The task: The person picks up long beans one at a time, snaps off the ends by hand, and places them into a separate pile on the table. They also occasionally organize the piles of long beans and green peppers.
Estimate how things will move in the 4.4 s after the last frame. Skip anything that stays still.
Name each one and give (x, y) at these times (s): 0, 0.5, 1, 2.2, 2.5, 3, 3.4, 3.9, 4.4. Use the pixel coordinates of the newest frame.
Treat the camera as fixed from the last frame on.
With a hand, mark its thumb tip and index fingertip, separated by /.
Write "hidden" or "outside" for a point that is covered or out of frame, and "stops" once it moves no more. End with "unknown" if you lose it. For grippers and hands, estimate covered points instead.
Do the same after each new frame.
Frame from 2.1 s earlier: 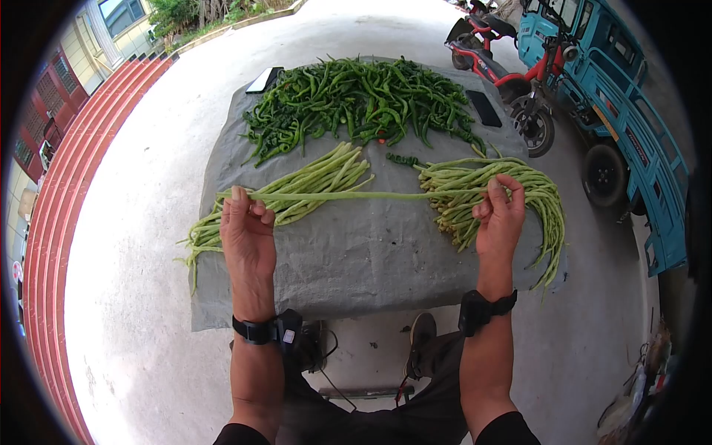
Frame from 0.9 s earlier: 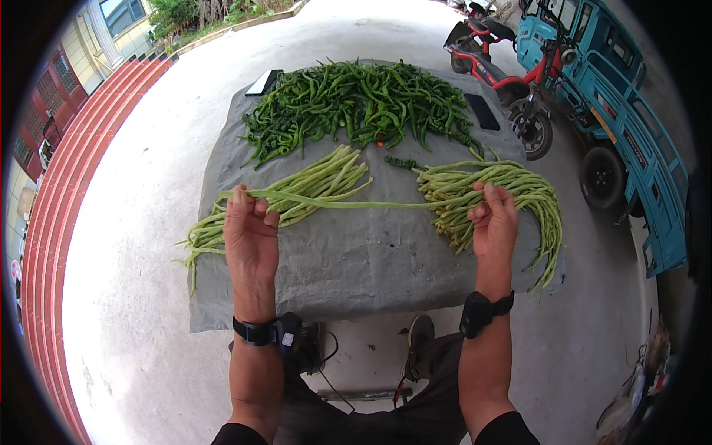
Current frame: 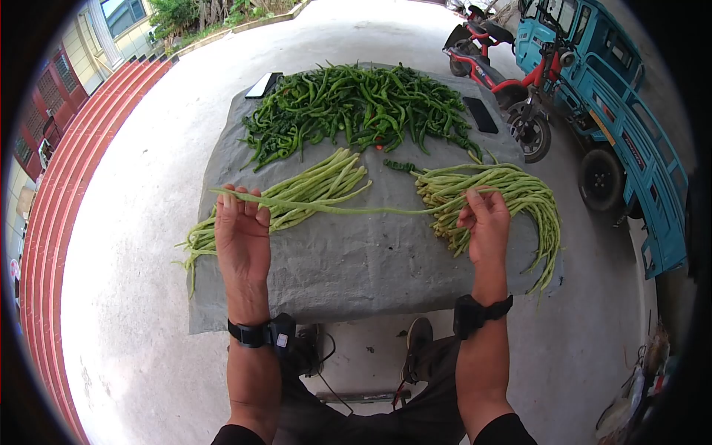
slender green long bean: (350, 210) (344, 232) (326, 264) (338, 253) (336, 241) (346, 215) (352, 205) (339, 207) (285, 203)
left hand: (224, 202)/(230, 186) (219, 203)/(225, 187) (221, 200)/(224, 188) (369, 244)/(363, 235) (360, 241)/(352, 230) (335, 228)/(327, 220) (315, 222)/(314, 210) (277, 220)/(276, 213) (216, 225)/(217, 220)
right hand: (473, 188)/(474, 190) (449, 197)/(451, 197) (407, 215)/(416, 195) (376, 235)/(376, 226) (444, 198)/(439, 193) (520, 189)/(513, 184) (521, 188)/(513, 185) (477, 187)/(475, 188) (399, 185)/(398, 180)

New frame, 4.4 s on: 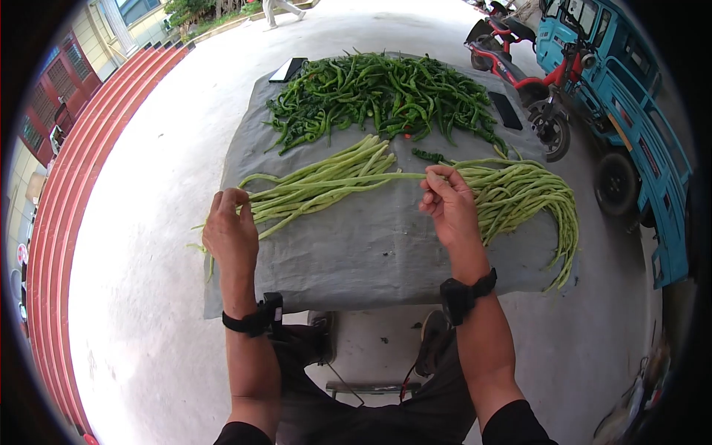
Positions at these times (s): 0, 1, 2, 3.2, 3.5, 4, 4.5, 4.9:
slender green long bean: (317, 186) (310, 187) (310, 186) (310, 185) (307, 186) (305, 186) (300, 186) (306, 184)
left hand: (242, 206)/(243, 201) (238, 216)/(234, 201) (235, 208)/(232, 206) (223, 216)/(217, 208) (237, 206)/(235, 197) (313, 221)/(314, 214) (336, 231)/(336, 217) (338, 230)/(338, 216)
right hand: (433, 173)/(431, 168) (413, 159)/(404, 156) (392, 172)/(386, 169) (382, 189)/(381, 178) (397, 178)/(393, 169) (402, 193)/(398, 186) (399, 196)/(399, 187) (427, 183)/(427, 179)

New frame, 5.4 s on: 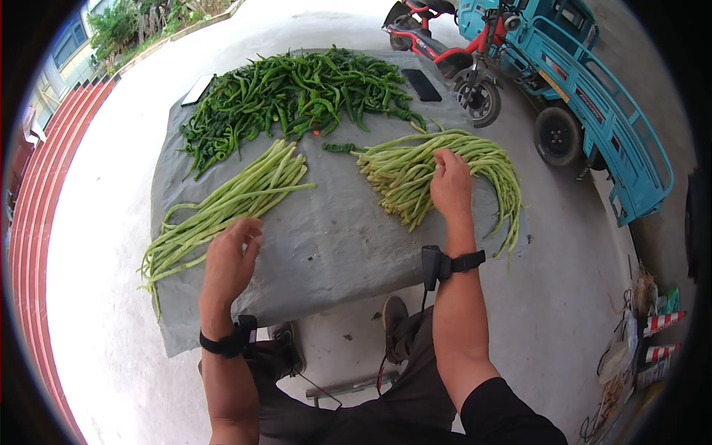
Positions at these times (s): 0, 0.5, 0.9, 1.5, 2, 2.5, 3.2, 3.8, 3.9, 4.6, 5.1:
thick pale green long bean: hidden hidden (465, 159) (467, 158) (454, 160) (342, 209) (282, 233) (300, 252) (301, 253) (295, 253) (290, 258)
left hand: (257, 240)/(257, 228) (262, 238)/(263, 228) (261, 240)/(261, 228) (266, 240)/(265, 227) (265, 240)/(265, 226) (269, 221)/(271, 204) (253, 227)/(248, 230) (242, 222)/(263, 219) (244, 220)/(268, 218) (285, 237)/(293, 233) (285, 236)/(292, 237)
right hand: (441, 167)/(437, 154) (425, 168)/(420, 149) (431, 167)/(425, 153) (426, 170)/(418, 153) (396, 159)/(395, 148) (308, 212)/(305, 197) (274, 242)/(274, 231) (275, 231)/(272, 217) (275, 229)/(272, 216) (287, 210)/(286, 195) (295, 202)/(295, 195)

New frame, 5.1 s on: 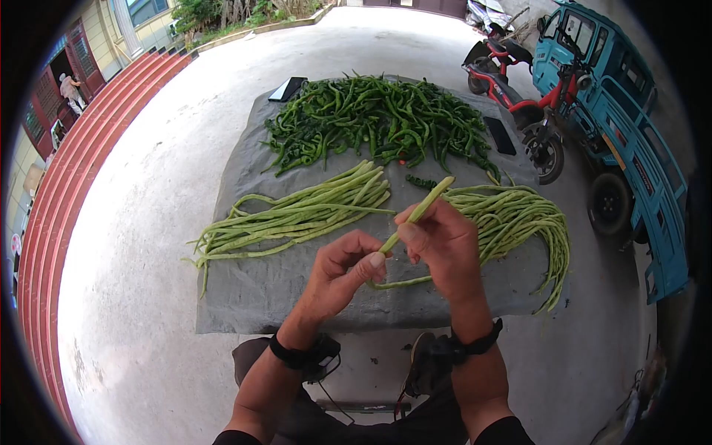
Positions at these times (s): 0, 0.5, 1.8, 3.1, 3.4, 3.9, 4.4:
thick pale green long bean: (372, 276) (368, 276) (346, 226) (305, 214) stops
left hand: (381, 257)/(384, 259) (380, 257)/(381, 259) (326, 238)/(324, 230) (255, 228)/(254, 223) (253, 227)/(253, 221) (261, 232)/(254, 228) (263, 232)/(255, 228)
right hand: (403, 229)/(403, 223) (401, 233)/(401, 222) (482, 191)/(470, 185) (398, 205)/(395, 195) (386, 219)/(383, 210) (375, 222)/(379, 205) (378, 215)/(379, 201)

